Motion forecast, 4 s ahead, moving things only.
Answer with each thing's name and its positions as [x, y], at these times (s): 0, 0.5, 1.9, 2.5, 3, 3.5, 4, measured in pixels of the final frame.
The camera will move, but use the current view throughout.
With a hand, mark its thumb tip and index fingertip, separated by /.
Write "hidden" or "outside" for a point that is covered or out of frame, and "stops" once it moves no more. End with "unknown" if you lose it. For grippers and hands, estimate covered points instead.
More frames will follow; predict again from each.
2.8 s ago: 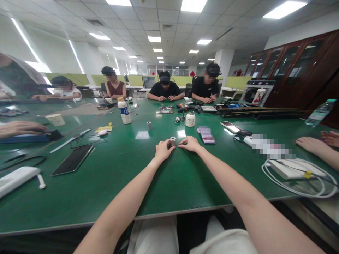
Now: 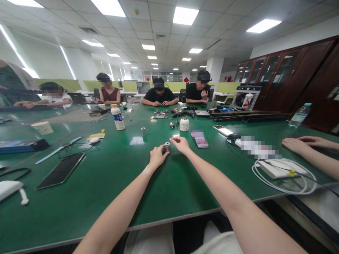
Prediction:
right hand: [170, 140]/[169, 140] [165, 143]/[165, 143] [165, 142]/[166, 144] [166, 144]/[165, 143] [166, 141]/[167, 141] [173, 149]/[173, 148] [169, 141]/[168, 141]

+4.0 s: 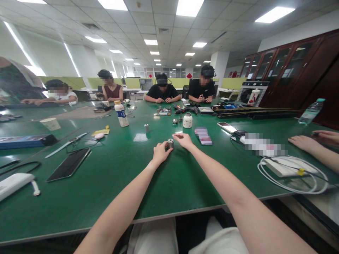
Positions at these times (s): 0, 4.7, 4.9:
left hand: [172, 149]/[170, 143] [174, 139]/[173, 134] [172, 142]/[171, 139]
right hand: [172, 137]/[171, 137] [170, 143]/[170, 141] [170, 148]/[170, 143]

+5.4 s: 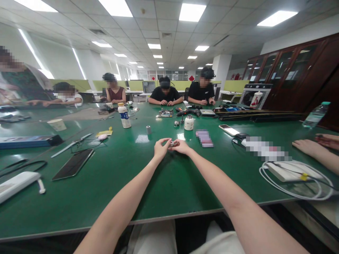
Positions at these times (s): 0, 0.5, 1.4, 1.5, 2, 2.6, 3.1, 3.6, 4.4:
left hand: [170, 140]/[171, 139] [166, 147]/[166, 147] [170, 142]/[172, 141] [170, 141]/[172, 140] [166, 140]/[169, 141] [161, 144]/[166, 147] [166, 140]/[166, 141] [173, 148]/[171, 143] [172, 148]/[171, 143]
right hand: [168, 151]/[172, 146] [168, 150]/[172, 146] [169, 151]/[172, 146] [169, 151]/[172, 146] [174, 144]/[171, 139] [172, 137]/[172, 138] [176, 150]/[176, 144] [173, 139]/[172, 134] [171, 140]/[168, 138]

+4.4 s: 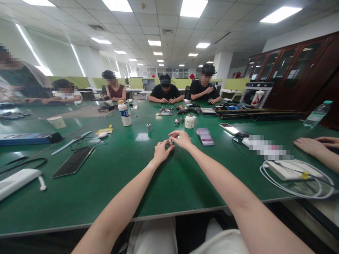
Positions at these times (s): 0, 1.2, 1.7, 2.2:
right hand: [171, 139]/[168, 137] [178, 132]/[178, 134] stops

